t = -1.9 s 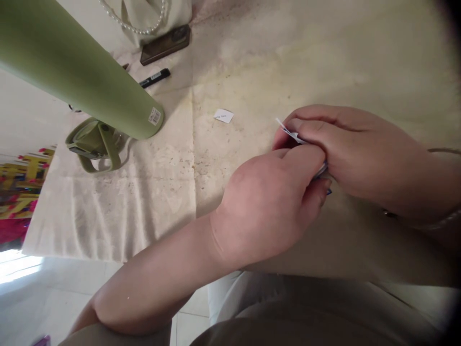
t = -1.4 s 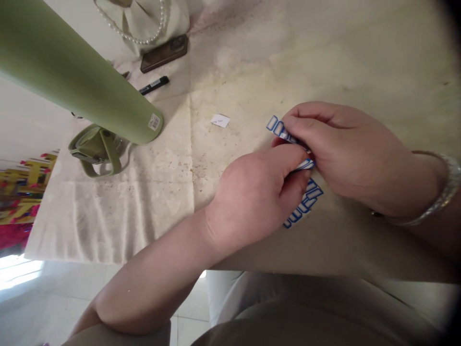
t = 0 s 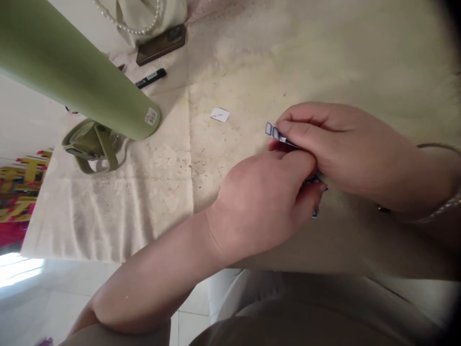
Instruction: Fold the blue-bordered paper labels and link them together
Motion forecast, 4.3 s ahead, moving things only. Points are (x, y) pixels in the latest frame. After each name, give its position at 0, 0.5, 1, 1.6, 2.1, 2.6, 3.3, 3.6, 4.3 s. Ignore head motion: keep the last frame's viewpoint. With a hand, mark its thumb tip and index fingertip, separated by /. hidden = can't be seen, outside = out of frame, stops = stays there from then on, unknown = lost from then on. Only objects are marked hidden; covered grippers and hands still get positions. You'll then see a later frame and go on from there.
strip of blue-bordered paper labels: (281, 136) (276, 150) (270, 158) (270, 154) (279, 144) (283, 132) (278, 146) (267, 158) (255, 170)
left hand: (318, 186)/(307, 189) (323, 196)/(306, 190) (320, 212)/(318, 208) (331, 203)/(304, 209) (341, 190)/(309, 193) (341, 185)/(303, 191) (353, 218)/(321, 206) (344, 226)/(331, 221) (327, 232)/(327, 230)
right hand: (281, 128)/(277, 151) (274, 137)/(270, 157) (269, 149)/(269, 168) (268, 144)/(265, 165) (280, 127)/(278, 147) (288, 116)/(286, 140) (276, 130)/(277, 151) (268, 147)/(274, 163) (256, 160)/(260, 171)

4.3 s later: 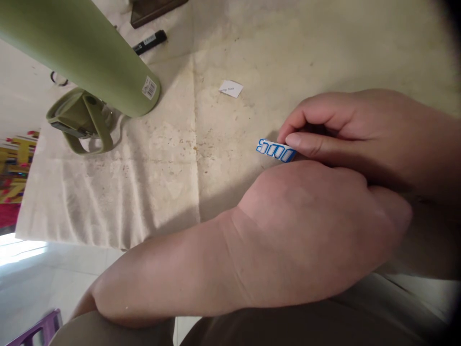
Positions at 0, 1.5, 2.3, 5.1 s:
left hand: (362, 225)/(356, 223) (357, 222)/(347, 218) (355, 222)/(353, 221) unknown
right hand: (283, 135)/(281, 152) (282, 142)/(278, 146) (285, 146)/(278, 149) (281, 148)/(275, 143)

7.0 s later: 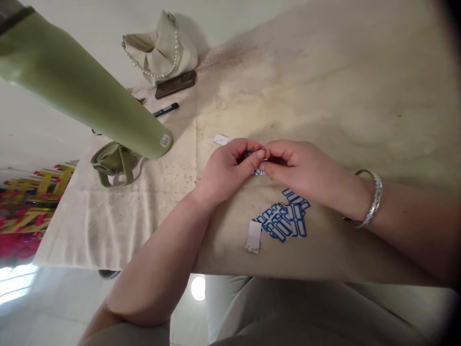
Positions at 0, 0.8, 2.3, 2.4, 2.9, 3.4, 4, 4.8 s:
strip of blue-bordered paper labels: (256, 163) (262, 153) (265, 160) (265, 162) (267, 164) (267, 168) (266, 176) (264, 183)
left hand: (266, 154)/(265, 155) (263, 151)/(265, 145) (262, 152)/(269, 151) (260, 156)/(269, 151) (259, 160)/(269, 154) (260, 163)/(270, 159) (265, 174)/(271, 162) (272, 186)/(273, 171)
right hand: (260, 164)/(256, 168) (266, 150)/(263, 144) (265, 155)/(260, 156) (265, 155)/(259, 156) (267, 156)/(261, 159) (266, 158)/(261, 161) (263, 162)/(263, 165) (267, 171)/(263, 168)

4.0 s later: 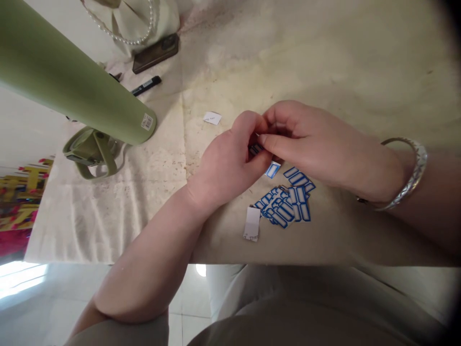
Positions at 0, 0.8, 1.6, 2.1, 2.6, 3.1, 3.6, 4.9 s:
strip of blue-bordered paper labels: (264, 156) (262, 165) (271, 176) (268, 172) (269, 174) hidden hidden hidden
left hand: (263, 154)/(270, 139) (271, 168)/(272, 149) (279, 181)/(276, 169) (272, 176)/(273, 163) (271, 173)/(271, 159) (275, 177)/(274, 158) (271, 181)/(273, 164) (268, 188)/(278, 169)
right hand: (260, 139)/(259, 143) (264, 150)/(260, 147) (276, 159)/(251, 148) (269, 160)/(250, 147) (272, 161)/(251, 145) (276, 163)/(250, 144) (269, 169)/(249, 153) (264, 178)/(265, 169)

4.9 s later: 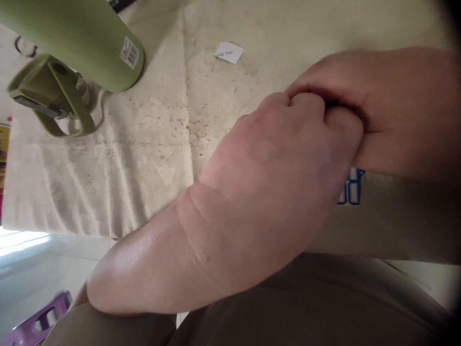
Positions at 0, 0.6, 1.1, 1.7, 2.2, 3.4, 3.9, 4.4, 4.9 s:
left hand: (318, 158)/(327, 131) (321, 160)/(325, 130) (320, 161)/(327, 134) (327, 159)/(330, 152) (326, 160)/(335, 163) (344, 179)/(328, 146) (323, 178)/(393, 141) (342, 148)/(350, 168) (316, 92)/(354, 69)
right hand: (303, 144)/(309, 130) (303, 145)/(310, 130) (301, 144)/(306, 129) (301, 153)/(293, 135) (298, 160)/(300, 136) (302, 154)/(283, 138) unknown

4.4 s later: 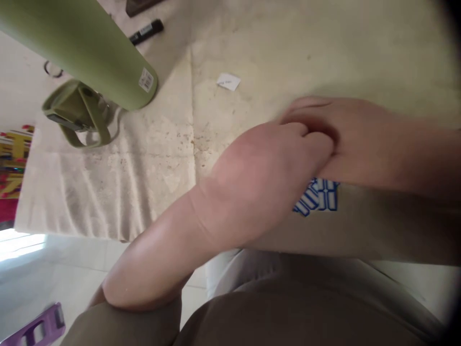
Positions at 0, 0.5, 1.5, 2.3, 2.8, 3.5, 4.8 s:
strip of blue-bordered paper labels: hidden (276, 111) (292, 115) (293, 114) (295, 121) stops
left hand: (313, 161)/(320, 176) (292, 120)/(317, 106) (306, 98)/(317, 79) (302, 97)/(314, 78) (306, 109)/(320, 83) (307, 116)/(318, 92) (303, 111)/(319, 93)
right hand: (291, 160)/(286, 150) (287, 113)/(299, 125) (293, 95)/(289, 108) (296, 97)/(284, 107) (295, 96)/(285, 109) (293, 102)/(287, 117) (294, 99)/(289, 117)

